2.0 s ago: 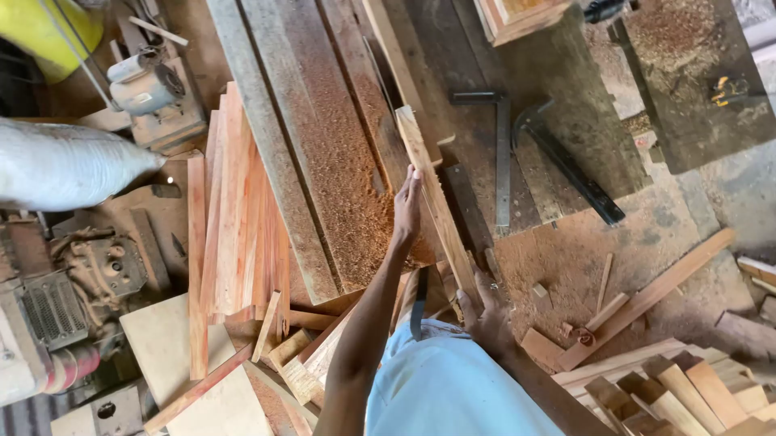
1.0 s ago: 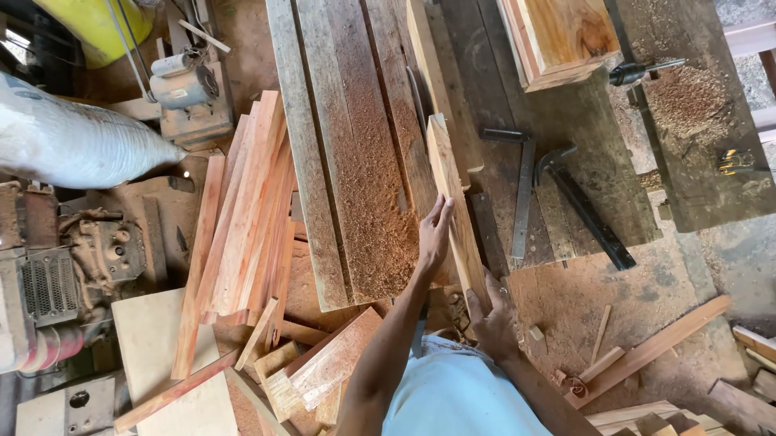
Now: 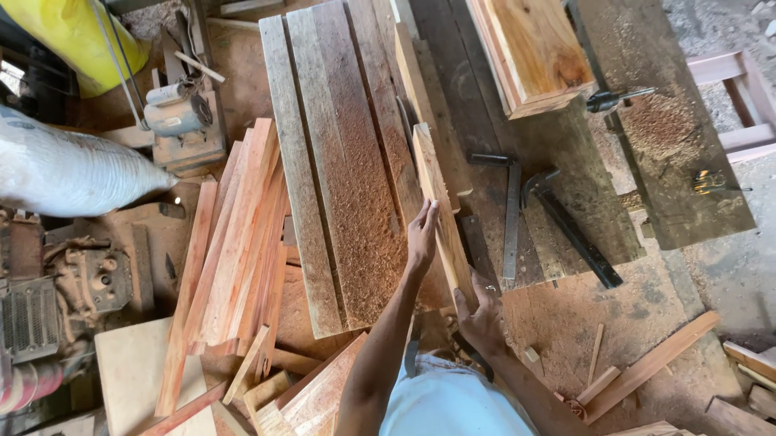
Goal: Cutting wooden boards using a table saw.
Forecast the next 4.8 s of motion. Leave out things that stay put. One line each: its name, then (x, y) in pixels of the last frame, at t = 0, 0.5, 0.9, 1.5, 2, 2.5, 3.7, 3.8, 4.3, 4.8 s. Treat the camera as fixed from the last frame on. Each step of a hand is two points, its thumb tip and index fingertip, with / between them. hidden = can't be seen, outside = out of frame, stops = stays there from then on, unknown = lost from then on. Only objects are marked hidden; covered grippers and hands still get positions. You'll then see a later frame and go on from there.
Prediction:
light wooden board: (444, 218) (434, 203) (433, 198) (431, 190) (427, 183) (426, 176) (420, 155) (420, 154) (421, 149) (411, 135)
left hand: (436, 206)/(427, 200) (434, 216)/(429, 211) (432, 210)/(429, 206) (431, 203)/(430, 202) (430, 196)/(428, 195) (430, 190)/(428, 191) (434, 206)/(431, 208) (432, 206)/(430, 207) (431, 191)/(428, 193) (429, 183)/(427, 189)
right hand: (458, 292)/(474, 273) (449, 279)/(463, 254) (446, 273)/(462, 250) (444, 266)/(458, 244) (441, 257)/(457, 233) (442, 250)/(456, 226) (430, 225)/(437, 205) (440, 220)/(449, 202) (441, 209)/(450, 195) (425, 198)/(433, 187)

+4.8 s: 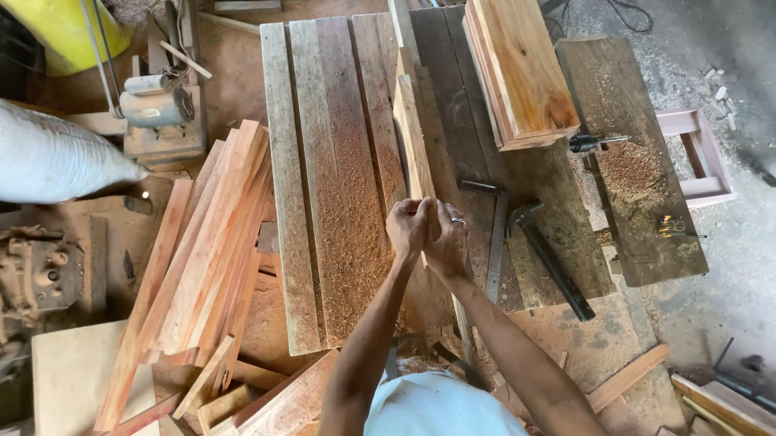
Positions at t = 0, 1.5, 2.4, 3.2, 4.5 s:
light wooden board: (415, 151) (417, 156) (416, 148) (414, 146) (403, 133)
left hand: (426, 199)/(423, 205) (421, 228)/(420, 219) (421, 218)/(419, 205) (419, 212)/(418, 201) (413, 202)/(414, 185)
right hand: (424, 214)/(430, 204) (424, 233)/(427, 217) (427, 217)/(428, 208) (425, 208)/(426, 196) (419, 192)/(420, 186)

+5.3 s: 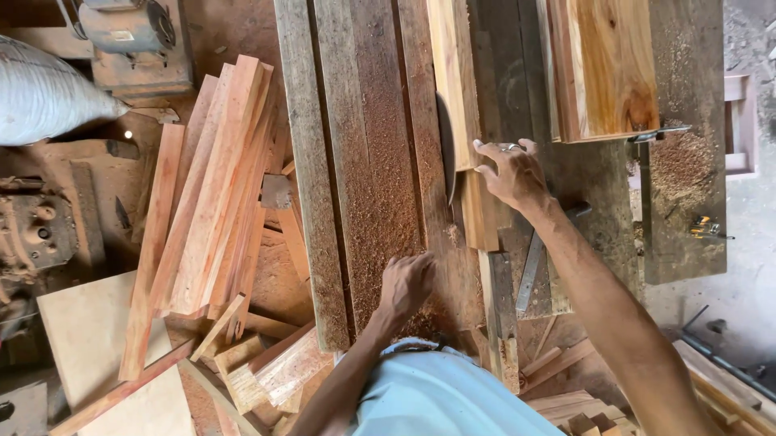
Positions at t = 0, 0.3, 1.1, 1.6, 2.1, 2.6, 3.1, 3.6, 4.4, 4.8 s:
light wooden board: (455, 79) (448, 54) outside outside (559, 283) (504, 270) (487, 315) (495, 370) (472, 327) (480, 297)
left hand: (432, 262)/(432, 261) (411, 268)/(411, 260) (358, 259)/(358, 250) (339, 164)/(284, 125) (499, 335)/(439, 250) (484, 283)/(489, 256) (458, 314)/(448, 292) (458, 230)/(440, 216) (454, 304)/(448, 285) (475, 285)/(464, 260)
right hand: (480, 170)/(477, 146) (478, 143)/(475, 117) outside outside outside (603, 416)/(561, 382) (520, 425)/(519, 393) outside (492, 434)/(497, 402) (489, 391)/(501, 365)

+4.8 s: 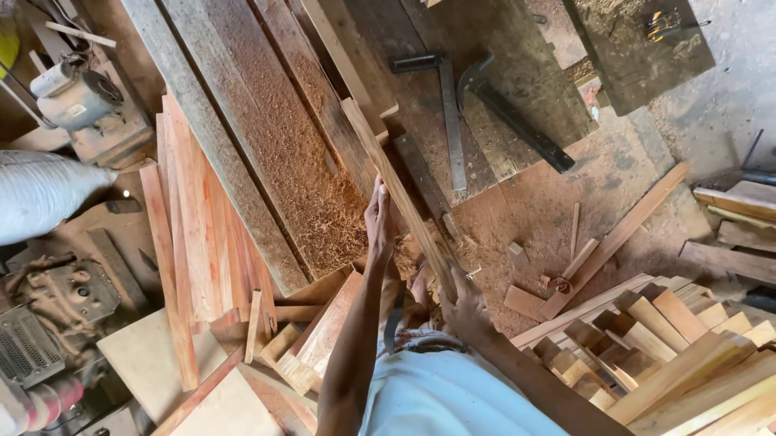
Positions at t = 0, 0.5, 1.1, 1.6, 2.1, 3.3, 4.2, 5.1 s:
light wooden board: (400, 200) (396, 188) (394, 184) (394, 172) (395, 168) (373, 140) (357, 129) (340, 108)
left hand: (383, 188)/(380, 173) (382, 184)/(376, 167) (380, 178)/(373, 163) (377, 164)/(372, 151) (374, 156)/(369, 142) (377, 154)/(367, 144) (381, 160)/(367, 157) (381, 141)/(361, 117)
right hand: (442, 287)/(449, 259) (433, 279)/(443, 250) (432, 272)/(439, 242) (429, 259)/(438, 230) (429, 250)/(444, 226) (411, 224)/(424, 195) (393, 204)/(395, 185) (388, 188)/(390, 170)

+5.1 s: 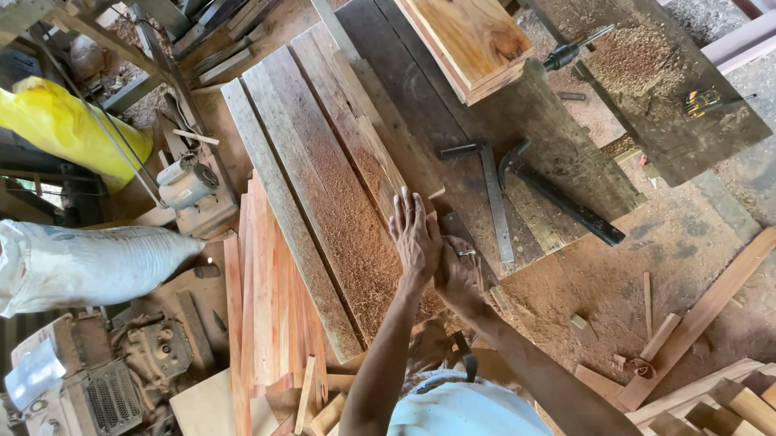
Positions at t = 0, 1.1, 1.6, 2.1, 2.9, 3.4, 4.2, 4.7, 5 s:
light wooden board: (394, 188) (390, 172) (389, 167) (387, 158) (379, 143) (378, 140) (402, 156) (394, 151) (390, 148)
left hand: (430, 214)/(412, 194) (424, 197)/(408, 174) (422, 192)/(407, 170) (418, 184)/(404, 163) (414, 173)/(399, 152) (413, 168)/(400, 147) (430, 174)/(417, 149) (429, 180)/(410, 147) (422, 174)/(408, 143)
right hand: (436, 256)/(438, 239) (436, 251)/(435, 237) (433, 242)/(429, 226) (427, 236)/(431, 214) (423, 222)/(425, 206) (428, 235)/(434, 208) (448, 241)/(450, 225) (448, 238)/(447, 222) (445, 234)/(444, 220)

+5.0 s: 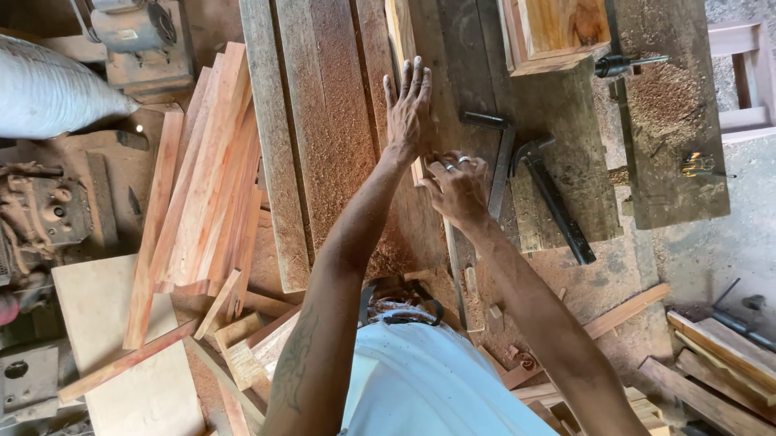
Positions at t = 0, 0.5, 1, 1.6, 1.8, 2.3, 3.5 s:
light wooden board: (404, 63) (400, 54) (402, 65) (397, 69) (392, 63) (394, 59) outside
left hand: (422, 109)/(422, 66) (425, 98)/(419, 57) (411, 74)/(400, 49) (255, 147)/(235, 136) (255, 179)/(241, 175) (270, 199)/(279, 204) (277, 202)/(285, 211)
right hand: (424, 181)/(428, 167) (422, 172)/(427, 159) (420, 158)/(424, 140) (417, 149)/(418, 130) (414, 146)/(415, 127) (414, 137)/(416, 118) outside

